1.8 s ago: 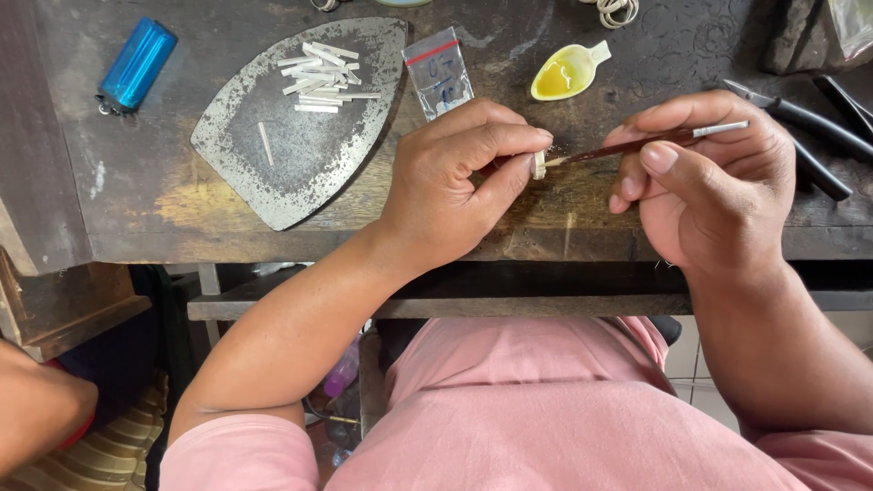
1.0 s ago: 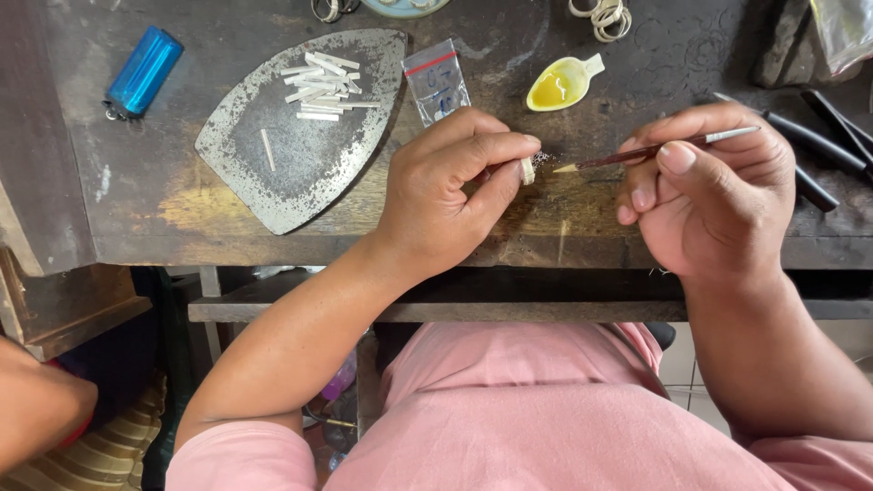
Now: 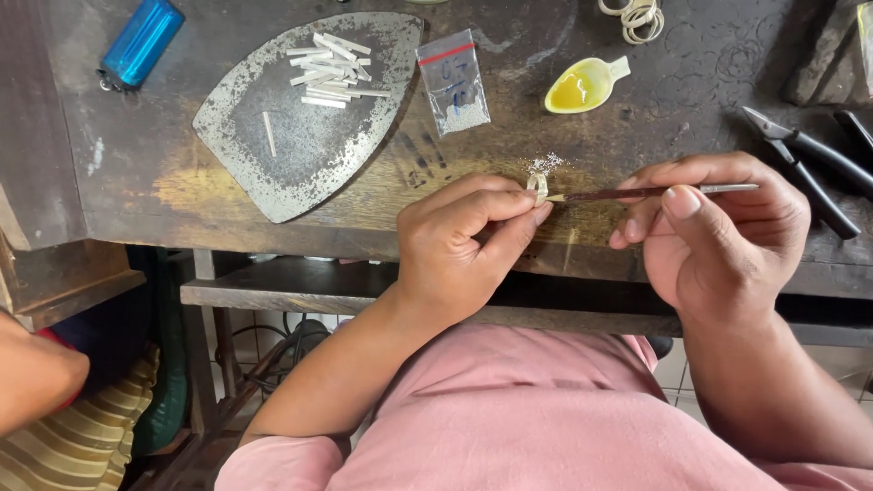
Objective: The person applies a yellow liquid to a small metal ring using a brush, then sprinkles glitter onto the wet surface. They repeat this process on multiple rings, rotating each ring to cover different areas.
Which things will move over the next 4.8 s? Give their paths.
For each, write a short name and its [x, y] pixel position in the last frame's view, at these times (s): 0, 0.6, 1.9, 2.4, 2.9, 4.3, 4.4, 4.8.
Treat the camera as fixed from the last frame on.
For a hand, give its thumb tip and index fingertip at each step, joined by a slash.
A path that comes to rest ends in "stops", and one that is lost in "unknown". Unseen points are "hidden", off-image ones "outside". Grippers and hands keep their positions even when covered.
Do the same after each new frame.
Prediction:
silver patterned ring: [537, 188] [536, 188] [530, 195] [531, 192] [531, 190] [543, 166] stops
thin brown-handled paintbrush: [652, 192] [652, 190] [646, 197] [642, 199] [653, 190] [696, 163] [694, 172] [670, 185]
left hand: [545, 204]/[532, 207] [544, 202]/[531, 205] [540, 208]/[527, 216] [540, 205]/[526, 214] [541, 204]/[527, 212] [549, 178]/[539, 185] [551, 182]/[543, 186] [552, 185]/[542, 190]
right hand: [672, 193]/[660, 181] [676, 191]/[660, 181] [671, 203]/[654, 186] [666, 201]/[647, 185] [687, 192]/[663, 179] [728, 169]/[696, 160] [727, 178]/[697, 169] [692, 193]/[678, 181]

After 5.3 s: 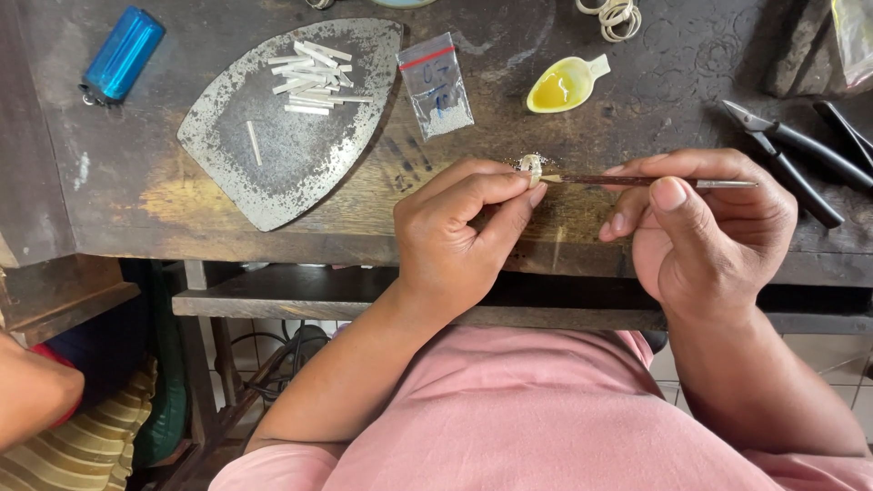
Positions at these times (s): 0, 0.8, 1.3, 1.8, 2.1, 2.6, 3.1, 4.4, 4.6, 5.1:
silver patterned ring: [531, 169] [530, 168] [532, 167] [531, 170] [535, 174] [526, 180] [504, 155] [496, 166] stops
thin brown-handled paintbrush: [648, 181] [648, 183] [650, 181] [652, 181] [657, 183] [696, 162] [672, 55] [638, 177] [626, 179] [616, 180]
left hand: [538, 183]/[529, 189] [537, 184]/[528, 190] [538, 184]/[529, 189] [537, 184]/[529, 188] [537, 191]/[530, 189] [523, 193]/[519, 192] [498, 169]/[493, 163] [511, 183]/[495, 184] stops
right hand: [664, 186]/[649, 173] [663, 185]/[648, 173] [667, 183]/[650, 171] [670, 184]/[650, 172] [676, 185]/[651, 173] [724, 159]/[700, 156] [674, 41]/[660, 51] [667, 184]/[646, 170] [645, 186]/[629, 171] [628, 191]/[615, 171]

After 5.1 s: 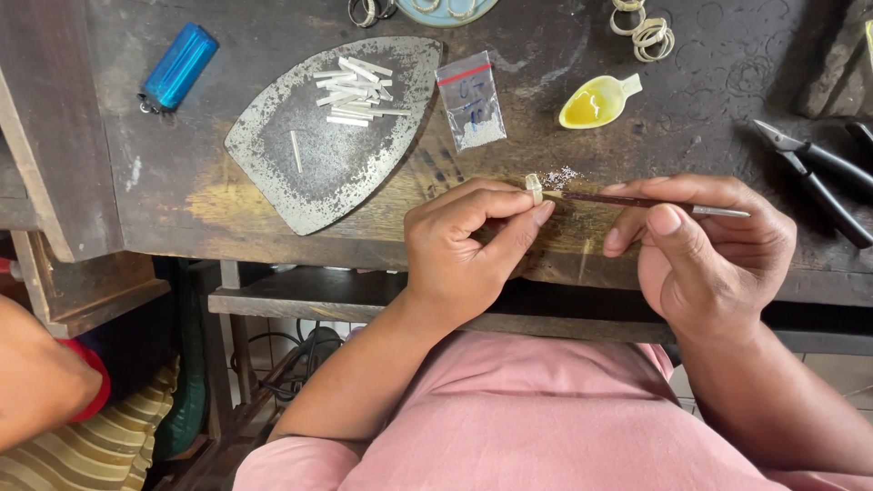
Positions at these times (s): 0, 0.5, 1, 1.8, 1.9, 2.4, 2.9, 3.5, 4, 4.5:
silver patterned ring: [533, 188] [544, 198] [548, 228] [546, 219] [549, 208] [548, 181] [548, 168] [541, 185] stops
thin brown-handled paintbrush: [647, 203] [682, 203] [665, 212] [687, 202] [707, 188] [653, 166] [637, 170] [675, 184] [656, 194] [655, 196]
left hand: [548, 205]/[533, 206] [531, 204]/[535, 193] [543, 216]/[558, 207] [533, 206]/[548, 200] [532, 203]/[541, 194] [531, 188]/[537, 179] [538, 176]/[538, 170] [537, 196]/[535, 196] [535, 201]/[538, 205] [536, 201]/[537, 205]
right hand: [659, 214]/[645, 193] [709, 208]/[690, 195] [682, 205]/[660, 209] [707, 193]/[686, 197] [718, 181]/[701, 185] [647, 158]/[651, 154] [622, 164]/[630, 155] [688, 189]/[689, 174] [664, 205]/[668, 179] [662, 206]/[662, 181]

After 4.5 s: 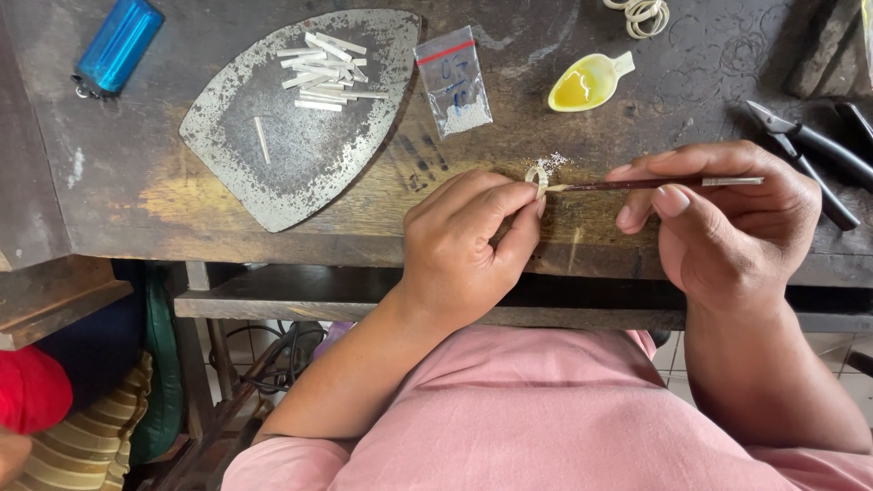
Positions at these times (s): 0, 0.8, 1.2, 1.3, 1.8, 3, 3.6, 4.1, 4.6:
silver patterned ring: [536, 180] [537, 181] [538, 180] [538, 181] [538, 181] [546, 185] [547, 185] [547, 186] [544, 215]
thin brown-handled paintbrush: [655, 183] [657, 183] [655, 184] [656, 183] [656, 186] [663, 183] [665, 182] [674, 180] [691, 184]
left hand: [530, 190]/[533, 196] [530, 190]/[533, 196] [531, 192]/[534, 196] [531, 191]/[534, 197] [531, 191]/[534, 197] [536, 197]/[537, 196] [535, 199]/[539, 196] [536, 198]/[538, 197] [543, 231]/[539, 237]
right hand: [662, 193]/[661, 167] [665, 192]/[660, 166] [662, 191]/[655, 167] [662, 190]/[654, 167] [660, 193]/[658, 167] [669, 190]/[664, 165] [673, 187]/[667, 164] [687, 182]/[683, 166] [706, 186]/[692, 168]

